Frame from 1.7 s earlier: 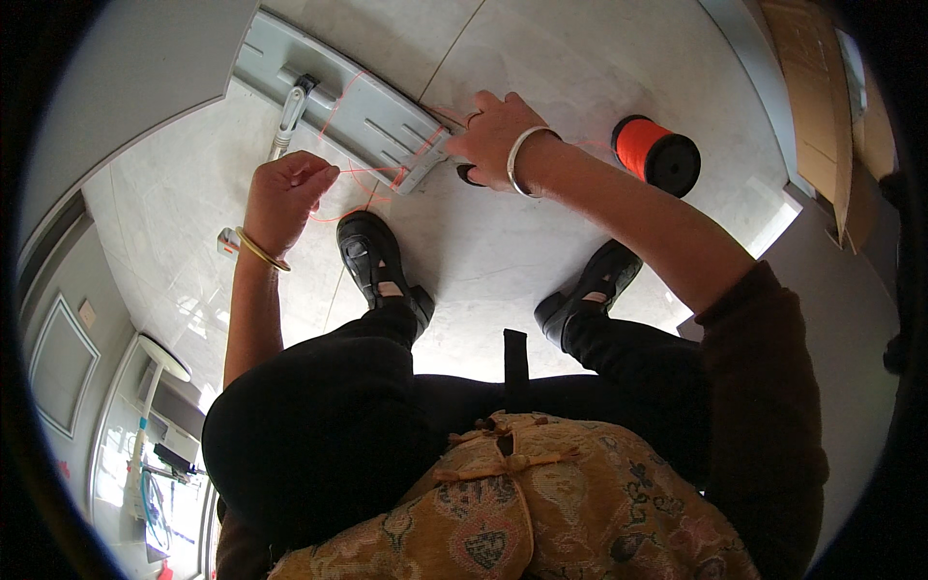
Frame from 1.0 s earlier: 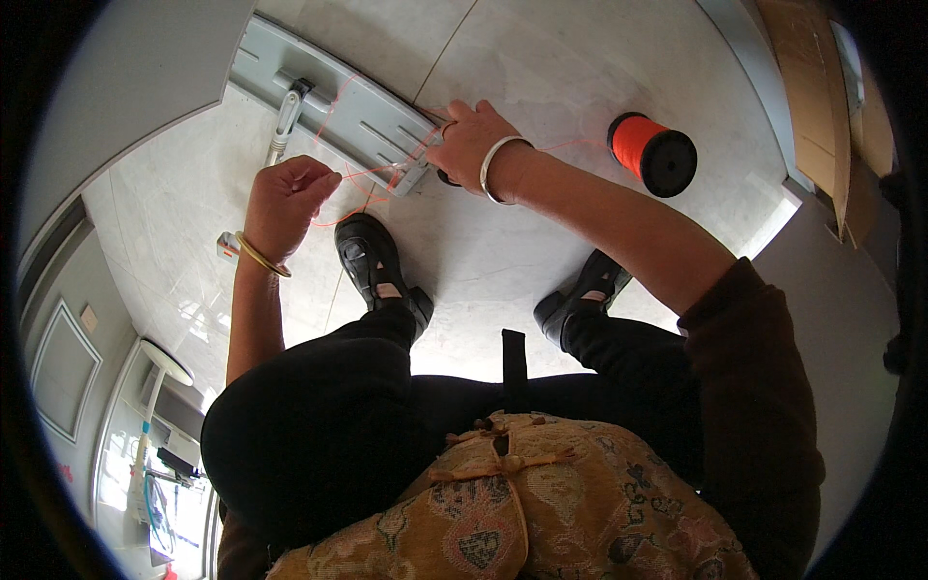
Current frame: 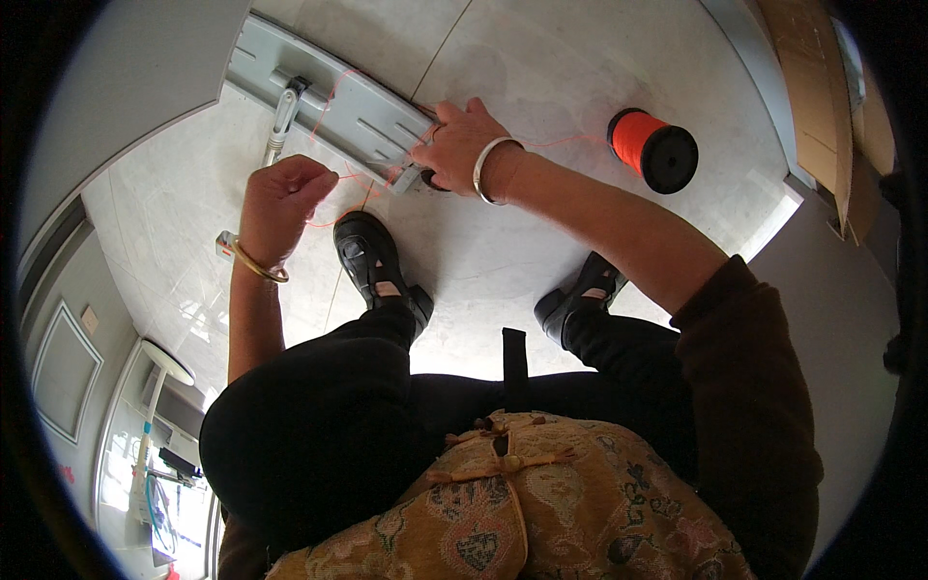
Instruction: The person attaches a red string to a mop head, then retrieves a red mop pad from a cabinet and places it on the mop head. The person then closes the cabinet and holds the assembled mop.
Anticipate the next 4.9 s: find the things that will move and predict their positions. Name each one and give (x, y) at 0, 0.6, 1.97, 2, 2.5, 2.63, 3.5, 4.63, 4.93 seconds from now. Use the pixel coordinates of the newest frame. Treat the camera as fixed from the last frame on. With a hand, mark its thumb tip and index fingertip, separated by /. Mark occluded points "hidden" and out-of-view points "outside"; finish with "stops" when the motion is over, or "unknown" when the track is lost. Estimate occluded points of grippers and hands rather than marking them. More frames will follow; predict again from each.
black-handled scissors: (428, 175) (559, 21) (611, 54) (606, 62) (730, 59) (837, 106) hidden hidden hidden
spool of orange string: (651, 149) (651, 149) (651, 149) (651, 149) (651, 149) (647, 141) outside hidden hidden
left hand: (328, 176)/(328, 179) (173, 127)/(187, 118) (516, 129)/(524, 97) (533, 138)/(543, 107) (626, 195)/(690, 171) (625, 199)/(688, 176) unknown
right hand: (439, 175)/(435, 160) (576, 46)/(585, 21) (628, 78)/(637, 47) (619, 79)/(628, 45) (726, 91)/(736, 49) (826, 136)/(850, 111) unknown

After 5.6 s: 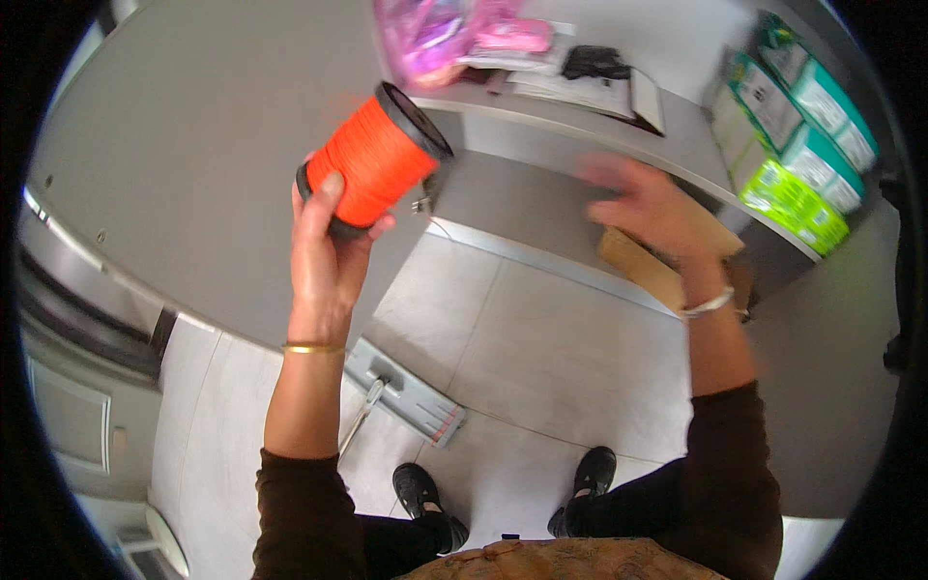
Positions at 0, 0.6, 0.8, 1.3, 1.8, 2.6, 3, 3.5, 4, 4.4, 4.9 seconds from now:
spool of orange string: (373, 159) (432, 251) (465, 297) (453, 298) (420, 198) (464, 321) (464, 218) (507, 299) (507, 280) (640, 194) (641, 219)
left hand: (328, 176)/(328, 155) (388, 245)/(411, 181) (451, 314)/(468, 252) (434, 299)/(457, 229) (392, 208)/(395, 185) (451, 325)/(471, 274) (428, 209)/(440, 207) (495, 298)/(497, 246) (521, 267)/(494, 237) (525, 269)/(510, 252) (521, 292)/(517, 285)
right hand: (598, 224)/(593, 170) (502, 255)/(498, 272) (511, 257)/(511, 267) (492, 260)/(494, 269) (478, 307)/(484, 323) (508, 267)/(514, 273) (479, 279)/(479, 295) (515, 263)/(518, 268) (496, 320)/(517, 277) (621, 204)/(646, 186) (645, 220)/(656, 205)

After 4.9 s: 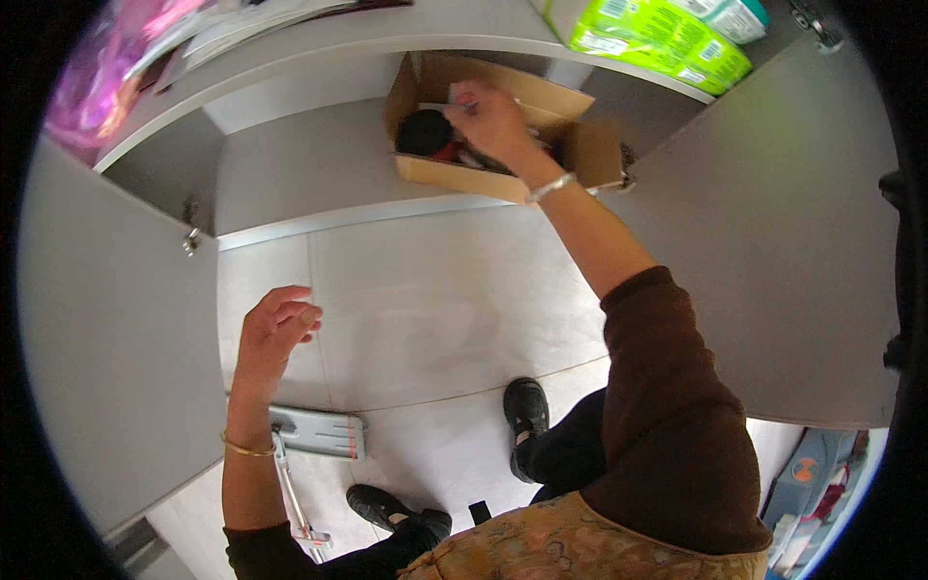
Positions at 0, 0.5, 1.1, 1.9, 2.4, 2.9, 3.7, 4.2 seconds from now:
grey flat mop: (302, 431) (302, 431) (302, 431) (302, 431) (297, 428) (298, 430) (304, 362) (317, 392)
open cardboard box: (493, 133) (490, 121) (503, 109) (515, 103) stops
left hand: (310, 309)/(308, 295) (339, 304)/(341, 297) (344, 297)/(344, 288) (279, 469)/(267, 460) (309, 509)/(291, 501) (308, 512)/(297, 513) (300, 474)/(290, 474) (312, 523)/(298, 516)
right hand: (445, 119)/(456, 94) (488, 179)/(495, 154) (401, 149)/(400, 136) (414, 253)/(410, 244) (400, 278)/(402, 273) (345, 275)/(354, 273) (336, 247)/(345, 248) (410, 418)/(428, 427)

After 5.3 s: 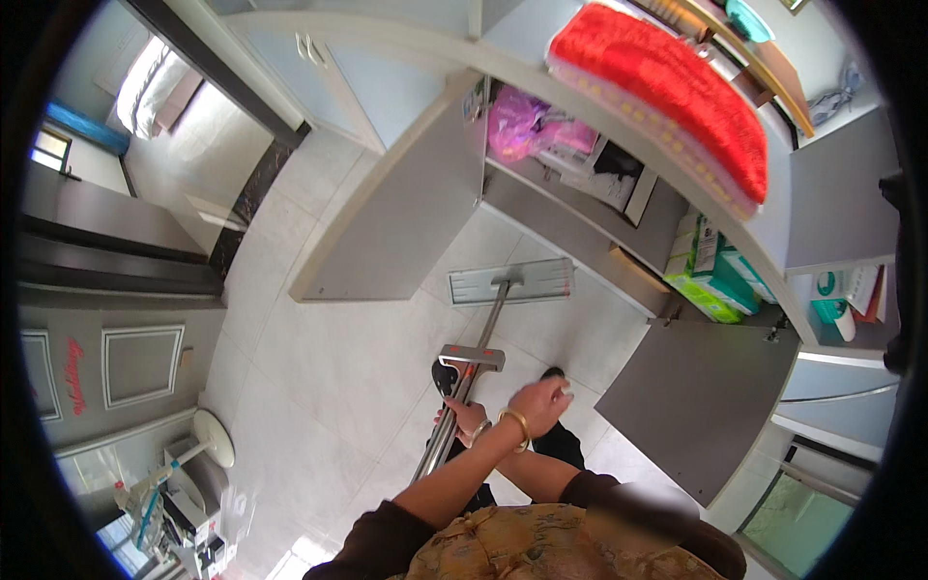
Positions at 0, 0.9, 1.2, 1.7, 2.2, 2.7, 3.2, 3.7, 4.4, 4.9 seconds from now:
grey flat mop: (500, 297) (412, 390) (251, 480) (277, 465) (445, 486) (722, 508) (736, 473) (649, 441) (254, 102) (370, 93)
grey cabinet door: (399, 217) (399, 217) (404, 189) (462, 197) (564, 206) (572, 199) (572, 199) (572, 199) (571, 181) (569, 197)
grey cabinet door: (696, 399) (696, 399) (696, 399) (696, 399) (696, 399) (701, 388) (686, 373) (695, 387) (728, 390) (728, 390)
left hand: (569, 397)/(563, 386) (253, 558)/(245, 523) (228, 506)/(219, 497) (196, 456)/(198, 452) (214, 432)/(217, 431) (273, 403)/(274, 401) (272, 398)/(270, 397) (248, 342)/(243, 340) (309, 166)/(300, 167) (334, 138)/(328, 137)
right hand: (446, 398)/(448, 405) (367, 403)/(389, 422) (293, 277)/(300, 255) (437, 332)/(445, 327) (651, 295)/(649, 288) (723, 438)/(733, 442) (702, 400)/(706, 404) (708, 441)/(716, 437) (654, 244)/(677, 230) (653, 287)/(670, 281)

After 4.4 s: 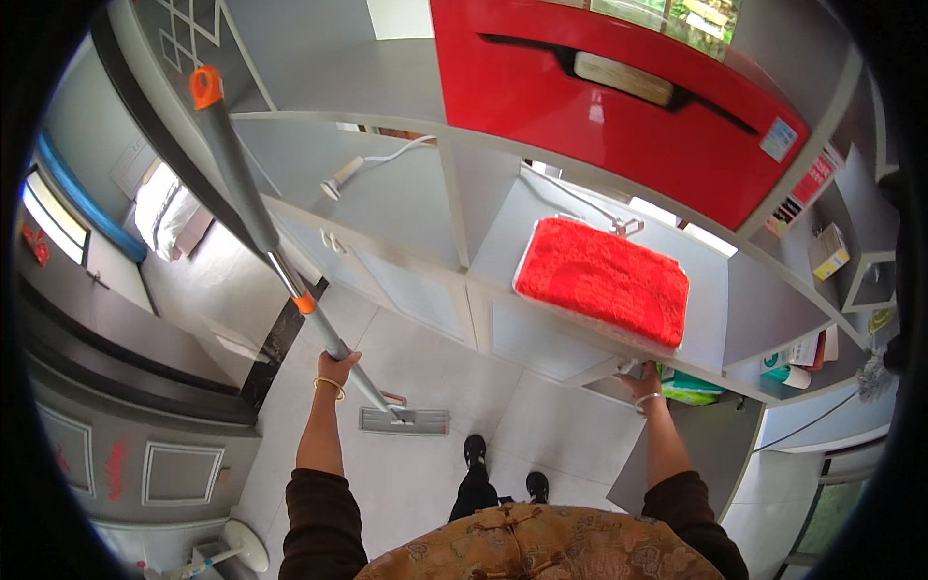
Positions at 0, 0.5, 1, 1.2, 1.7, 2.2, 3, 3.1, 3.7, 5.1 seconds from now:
grey flat mop: (389, 412) (418, 347) (441, 288) stops
grey cabinet door: (551, 345) (550, 360) (483, 394) (455, 394) (451, 381) (478, 377) stops
stack of folded red towels: (603, 281) (603, 281) (603, 281) (603, 281) (603, 281) (608, 285) (616, 287) (616, 288) (597, 337) (541, 373)
left hand: (357, 355)/(350, 355) (366, 321)/(360, 318) (369, 332)/(355, 313) (424, 399)/(407, 360) (407, 398)/(400, 363) (530, 240)/(515, 250) (545, 251)/(539, 260) (545, 252)/(539, 262) (535, 328)/(530, 318) (514, 355)/(514, 354)
right hand: (621, 375)/(641, 357) (620, 410)/(635, 401) (468, 498)/(487, 479) (436, 509)/(436, 476) (687, 344)/(686, 343) (661, 293)/(671, 311) (669, 292)/(668, 300) (669, 292)/(668, 301) (673, 347)/(677, 342) (582, 363)/(590, 358)

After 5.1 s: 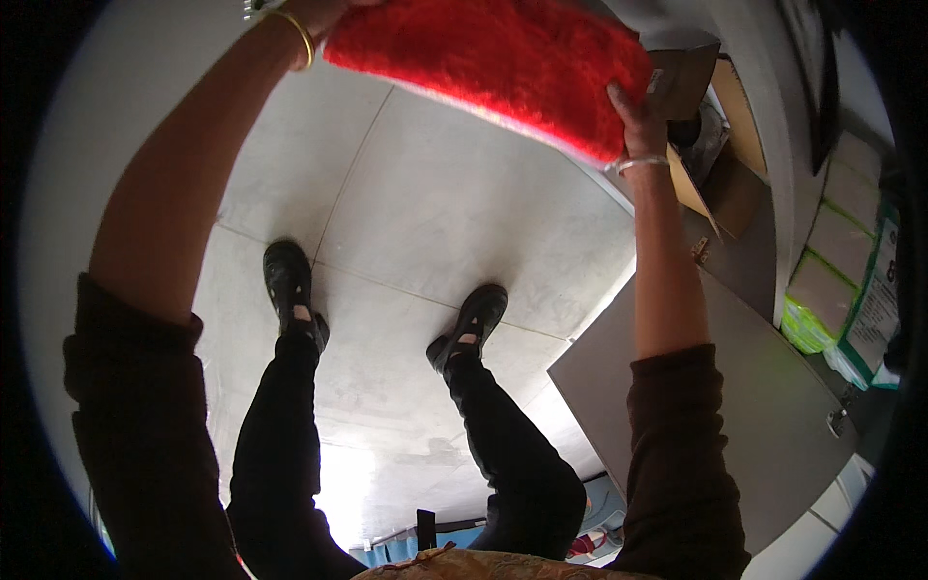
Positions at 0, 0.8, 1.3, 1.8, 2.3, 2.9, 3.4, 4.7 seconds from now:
grey cabinet door: (747, 413) (747, 413) (747, 413) (747, 413) (719, 450) hidden hidden hidden
stack of folded red towels: (493, 65) (571, 31) (589, 19) (589, 19) (589, 19) hidden hidden hidden
left hand: outside outside (258, 445)/(255, 431) unknown
right hand: (616, 84)/(619, 78) (616, 54)/(665, 57) (461, 378)/(463, 360) (713, 495)/(730, 483) (723, 514)/(705, 515) (793, 526)/(762, 524) (815, 525)/(828, 486) outside

